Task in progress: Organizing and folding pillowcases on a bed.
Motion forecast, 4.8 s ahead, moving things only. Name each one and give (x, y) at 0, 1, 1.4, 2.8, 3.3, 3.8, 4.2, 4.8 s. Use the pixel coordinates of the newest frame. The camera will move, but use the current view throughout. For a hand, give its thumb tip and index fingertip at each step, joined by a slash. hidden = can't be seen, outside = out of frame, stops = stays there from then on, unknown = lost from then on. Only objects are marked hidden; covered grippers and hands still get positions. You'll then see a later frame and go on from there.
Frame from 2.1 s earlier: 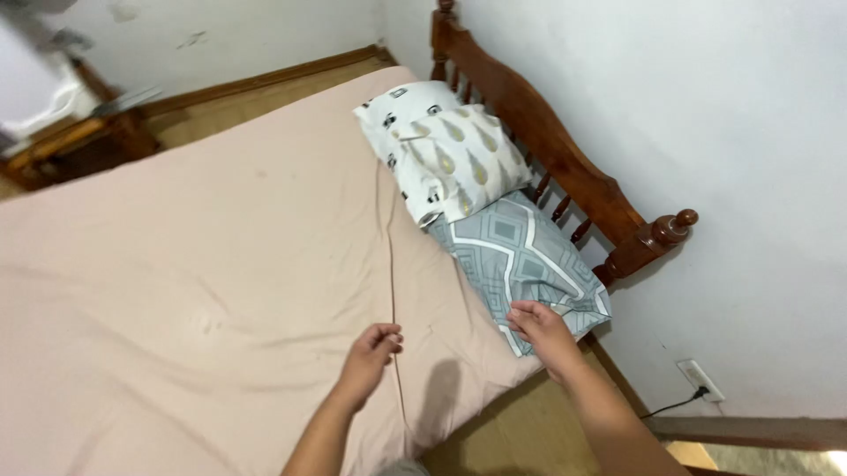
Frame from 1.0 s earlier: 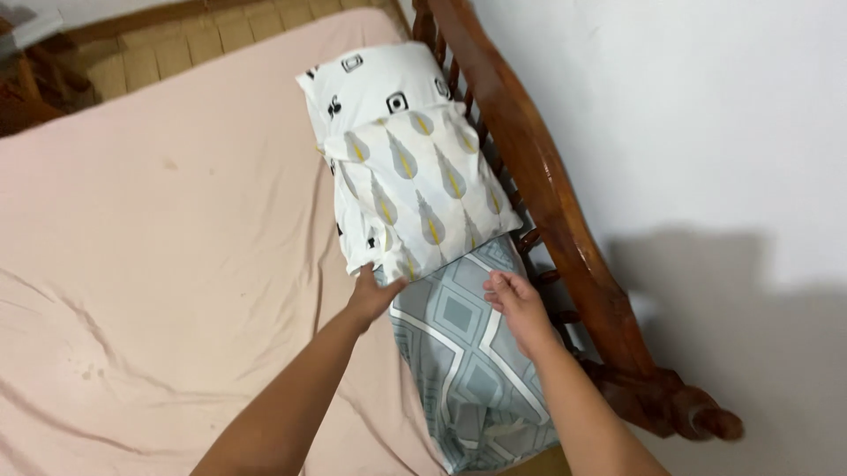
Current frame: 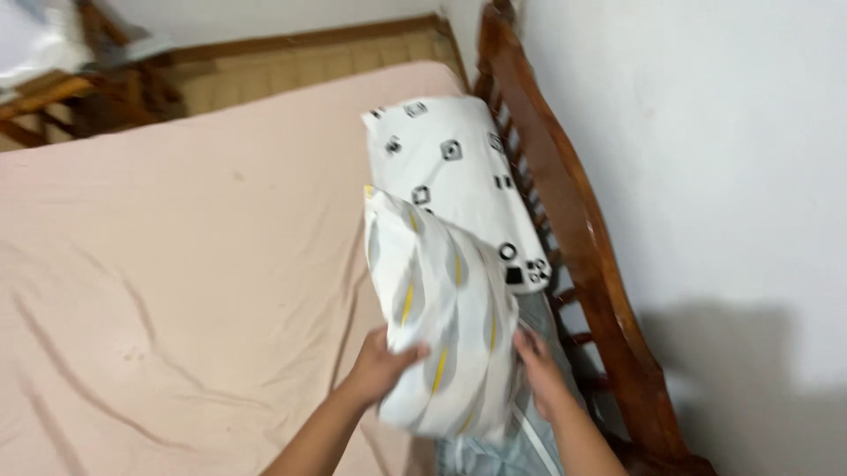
white pillowcase with gray and yellow teardrops: (443, 317) outside outside outside outside outside outside outside
left hand: (426, 349)/(425, 328) outside outside outside outside outside outside outside
right hand: (518, 333)/(520, 327) outside outside outside outside outside outside outside

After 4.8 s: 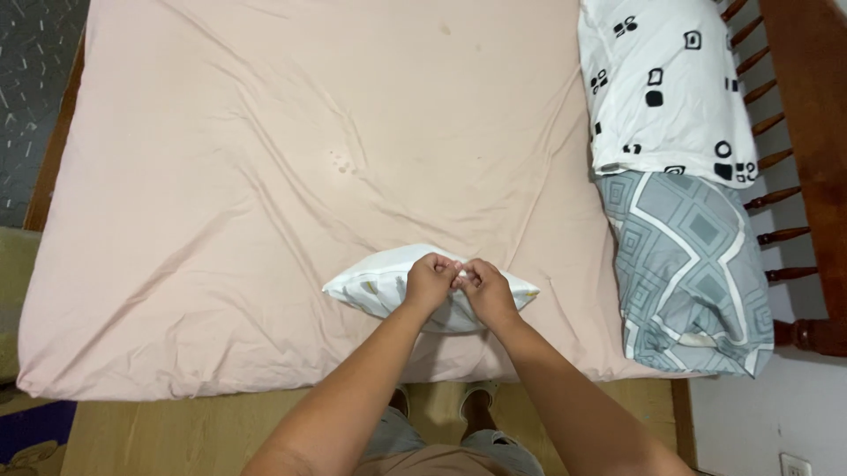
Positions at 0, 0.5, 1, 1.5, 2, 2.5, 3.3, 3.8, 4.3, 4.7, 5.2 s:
white pillowcase with gray and yellow teardrops: (443, 301) (449, 303) (447, 310) (454, 338) (460, 352) (449, 321) (406, 257) (372, 207) (387, 199) (352, 188) (359, 214)
blue teddy bear pillow: hidden hidden (436, 291) (462, 285) (477, 305) (479, 279) (484, 220) (486, 221) (496, 223) (467, 230) (459, 266)
left hand: (458, 266)/(457, 268) (430, 280)/(421, 284) (348, 285)/(347, 292) (389, 289)/(391, 294) (425, 299)/(433, 303) (409, 245)/(407, 248) (474, 301)/(434, 273) (397, 284)/(384, 278) (405, 296)/(385, 273) (356, 285)/(355, 256) (325, 276)/(334, 265)
right hand: (457, 281)/(463, 275) (510, 288)/(514, 292) (541, 291)/(545, 292) (466, 313)/(491, 267) (477, 330)/(483, 287) (503, 296)/(507, 283) (494, 246)/(505, 231) (524, 243)/(526, 208) (554, 240)/(553, 206) (543, 230)/(523, 225) (546, 268)/(518, 257)

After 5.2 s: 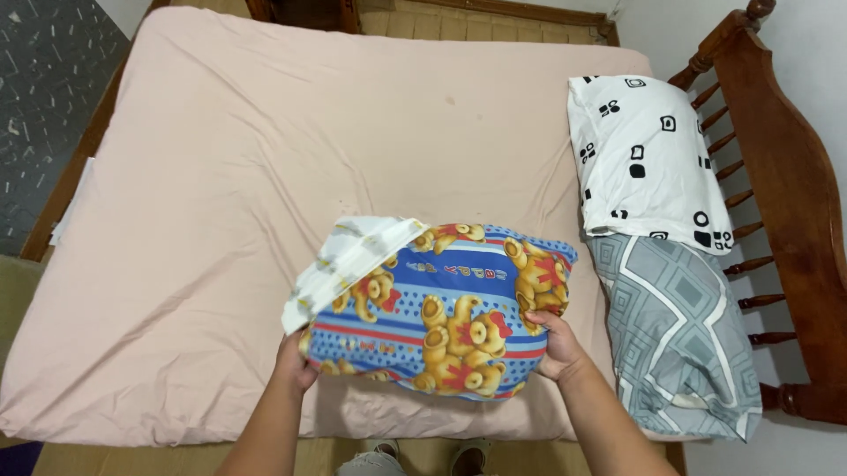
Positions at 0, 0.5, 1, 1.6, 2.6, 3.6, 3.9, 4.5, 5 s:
white pillowcase with gray and yellow teardrops: (347, 258) (304, 273) (332, 293) (360, 333) (216, 325) (243, 274) stops
blue teddy bear pillow: (443, 311) (457, 333) (488, 295) (504, 307) stops
left hand: (310, 319)/(319, 308) (238, 278)/(247, 270) (307, 277)/(311, 263) (323, 307)/(351, 297) (125, 379)/(114, 373) (351, 299)/(357, 297) (457, 301)/(461, 297) (661, 380)/(660, 373) (717, 393)/(715, 377)
right hand: (528, 315)/(501, 303) (548, 317)/(523, 308) (514, 315)/(515, 306) (402, 366)/(414, 327) (311, 297)/(306, 287) (474, 316)/(464, 315) (592, 353)/(586, 346) (769, 443)/(760, 438) (800, 437)/(790, 434)

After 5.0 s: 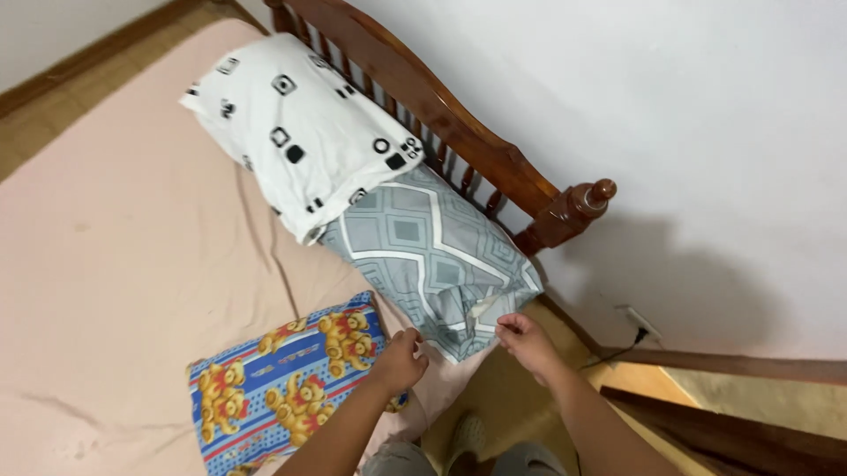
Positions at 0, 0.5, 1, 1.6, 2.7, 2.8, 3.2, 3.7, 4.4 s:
gray-blue geometric pillowcase: (430, 260) (425, 248) (426, 250) (405, 256) (312, 281) (290, 300) (285, 379) (312, 460) (236, 417)
plain cream-white pillow: hidden hidden hidden hidden (338, 446) outside outside outside outside
left hand: (425, 356)/(418, 339) (424, 293)/(421, 291) (416, 293)/(412, 300) (398, 298)/(363, 279) (246, 468)/(300, 403) outside/(279, 448) outside outside outside
right hand: (497, 328)/(496, 324) (485, 264)/(511, 246) (456, 249)/(458, 251) (432, 229)/(425, 220) (451, 366)/(461, 267) (442, 398)/(442, 296) outside/(382, 451) outside outside

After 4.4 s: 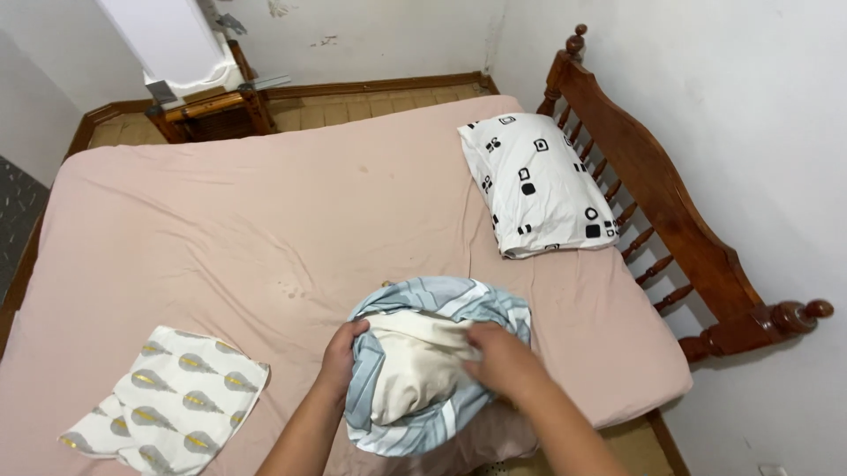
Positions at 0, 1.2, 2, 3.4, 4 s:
gray-blue geometric pillowcase: (450, 301) (432, 398) (440, 304) (395, 400) (446, 397)
plain cream-white pillow: (417, 360) (459, 345) (475, 386) (436, 329) (464, 338)
left hand: (363, 323)/(389, 323) (381, 306)/(378, 299) (420, 316)/(435, 313) (311, 333)/(326, 326) (407, 345)/(402, 328)
right hand: (471, 368)/(463, 337) (471, 343)/(474, 329) (522, 360)/(481, 360) (480, 323)/(469, 312) (493, 325)/(489, 312)

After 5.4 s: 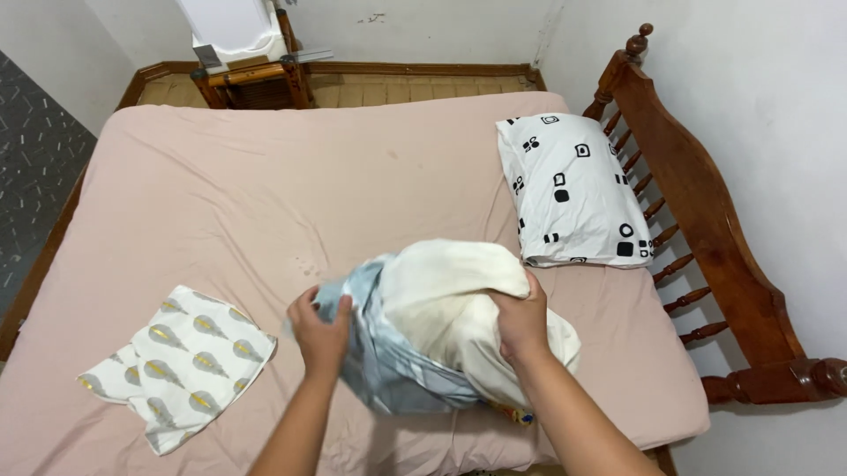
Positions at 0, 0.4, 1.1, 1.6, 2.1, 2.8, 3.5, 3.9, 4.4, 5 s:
gray-blue geometric pillowcase: (377, 350) (380, 271) (375, 315) (395, 307) (357, 322) (346, 333) (389, 307) (427, 250) (421, 245) (388, 331)
plain cream-white pillow: (466, 311) (470, 317) (453, 373) (513, 356) (462, 332) (470, 346) (494, 370) (493, 338) (480, 353) (498, 372)
left hand: (352, 298)/(323, 290) (414, 381)/(414, 389) (379, 346)/(383, 352) (431, 324)/(430, 323) (346, 297)/(334, 292) (395, 292)/(410, 291) (392, 296)/(374, 285) (415, 391)/(376, 355) (416, 331)/(410, 324) (435, 316)/(441, 335)
right hand: (486, 285)/(501, 264) (501, 273)/(484, 254) (485, 344)/(507, 314) (493, 358)/(489, 331) (506, 323)/(509, 312) (437, 393)/(455, 322) (457, 320)/(449, 300) (505, 299)/(505, 259) (492, 280)/(524, 251) (450, 386)/(467, 312)

